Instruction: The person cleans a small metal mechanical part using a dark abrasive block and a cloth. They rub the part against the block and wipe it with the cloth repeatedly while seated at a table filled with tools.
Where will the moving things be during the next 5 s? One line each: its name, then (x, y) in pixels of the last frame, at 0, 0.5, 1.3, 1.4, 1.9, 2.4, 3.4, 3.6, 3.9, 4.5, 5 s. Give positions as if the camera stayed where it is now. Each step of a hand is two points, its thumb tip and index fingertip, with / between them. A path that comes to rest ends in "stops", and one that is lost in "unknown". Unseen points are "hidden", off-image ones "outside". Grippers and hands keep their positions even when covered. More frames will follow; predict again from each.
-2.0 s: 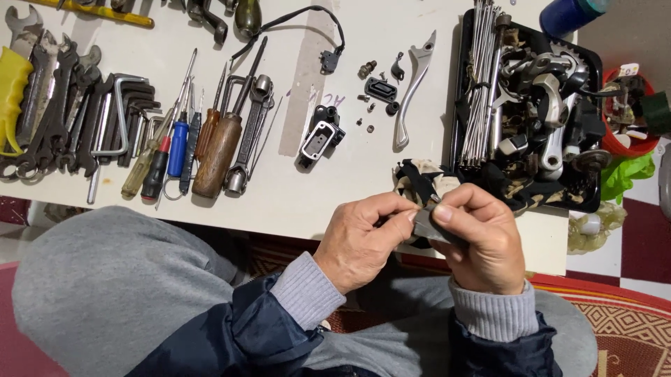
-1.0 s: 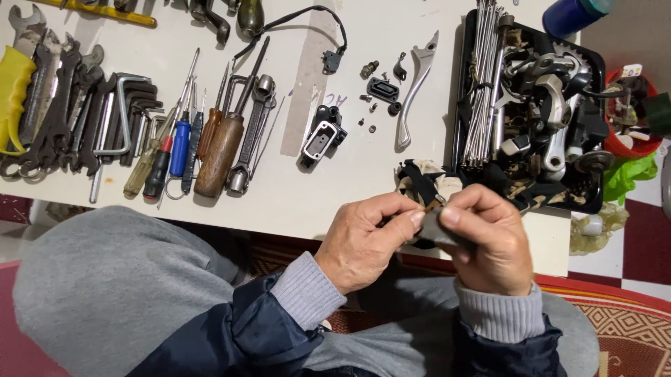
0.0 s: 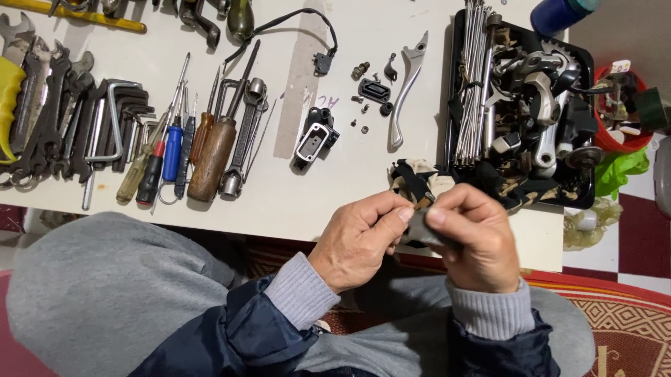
left hand: (407, 209)/(414, 226) (407, 210)/(413, 231) (407, 210)/(416, 227) (408, 212)/(416, 227) (408, 209)/(417, 226) (405, 211)/(416, 229) (403, 213)/(413, 221) (401, 212)/(412, 217) (404, 212)/(413, 210) (405, 213)/(414, 211) (408, 215)/(418, 218)
right hand: (435, 214)/(439, 215) (442, 211)/(447, 212) (438, 208)/(442, 210) (442, 208)/(446, 212) (439, 210)/(444, 212) (429, 218)/(435, 221) (432, 211)/(432, 192) (435, 208)/(435, 200) (440, 205)/(442, 203) (424, 209)/(428, 212) (438, 212)/(444, 215)

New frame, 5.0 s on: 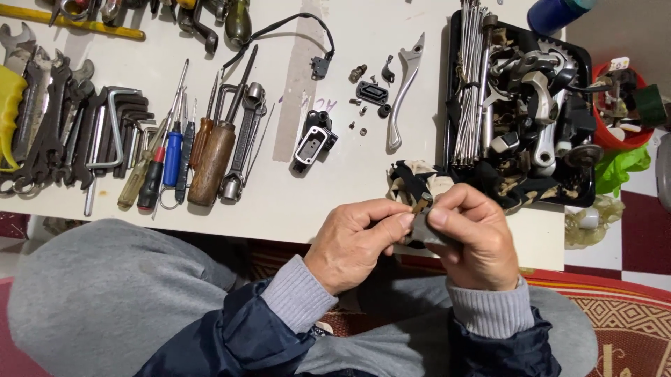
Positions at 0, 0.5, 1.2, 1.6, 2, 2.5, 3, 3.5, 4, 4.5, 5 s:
right hand: (436, 213)/(442, 216) (442, 211)/(451, 216) (435, 215)/(442, 220) (444, 209)/(451, 214) (431, 219)/(441, 222) (432, 217)/(439, 220) (440, 209)/(447, 213) (442, 209)/(448, 213) (432, 208)/(437, 211) (434, 207)/(441, 212) (432, 211)/(430, 193)

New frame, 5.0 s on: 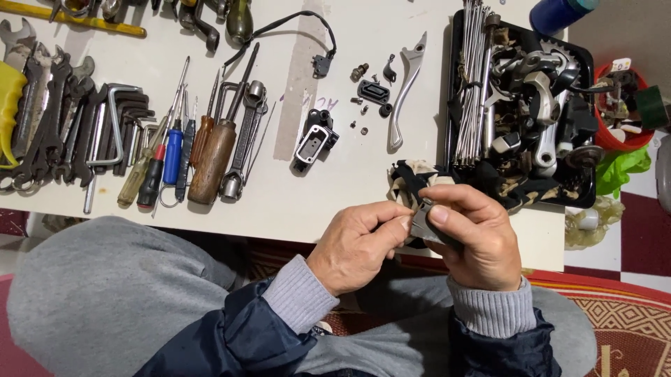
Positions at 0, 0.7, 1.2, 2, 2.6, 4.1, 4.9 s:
left hand: (409, 221)/(418, 233) (405, 217)/(413, 219) (404, 213)/(413, 214) (408, 215)/(419, 218) (407, 214)/(419, 221) (408, 213)/(416, 215) (407, 212)/(416, 215)
right hand: (433, 211)/(431, 194) (439, 214)/(438, 201) (427, 210)/(434, 211) (433, 209)/(438, 213) (430, 215)/(434, 216) (434, 206)/(439, 209) (432, 202)/(440, 205)

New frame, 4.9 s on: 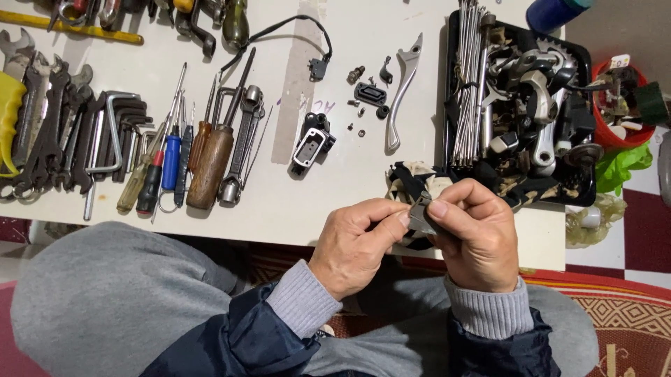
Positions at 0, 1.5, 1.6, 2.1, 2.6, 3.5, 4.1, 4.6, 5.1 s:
dark gray abrasive block: (425, 221) (420, 231) (432, 228) (421, 225) (431, 228) (436, 231) (430, 238) (431, 229) (443, 228)
right hand: (432, 204)/(439, 207) (428, 213)/(434, 216) (438, 208)/(444, 212) (428, 205)/(435, 210) (440, 210)/(445, 213) (442, 213)/(447, 216) (434, 219)/(439, 223) (440, 213)/(446, 214) (444, 211)/(450, 212)

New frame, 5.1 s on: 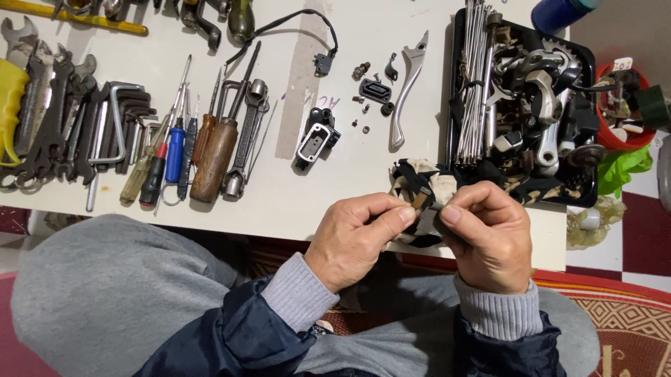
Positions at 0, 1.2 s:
dark gray abrasive block: (447, 226) (422, 231)
right hand: (447, 208)/(454, 210) (432, 214)/(437, 215)

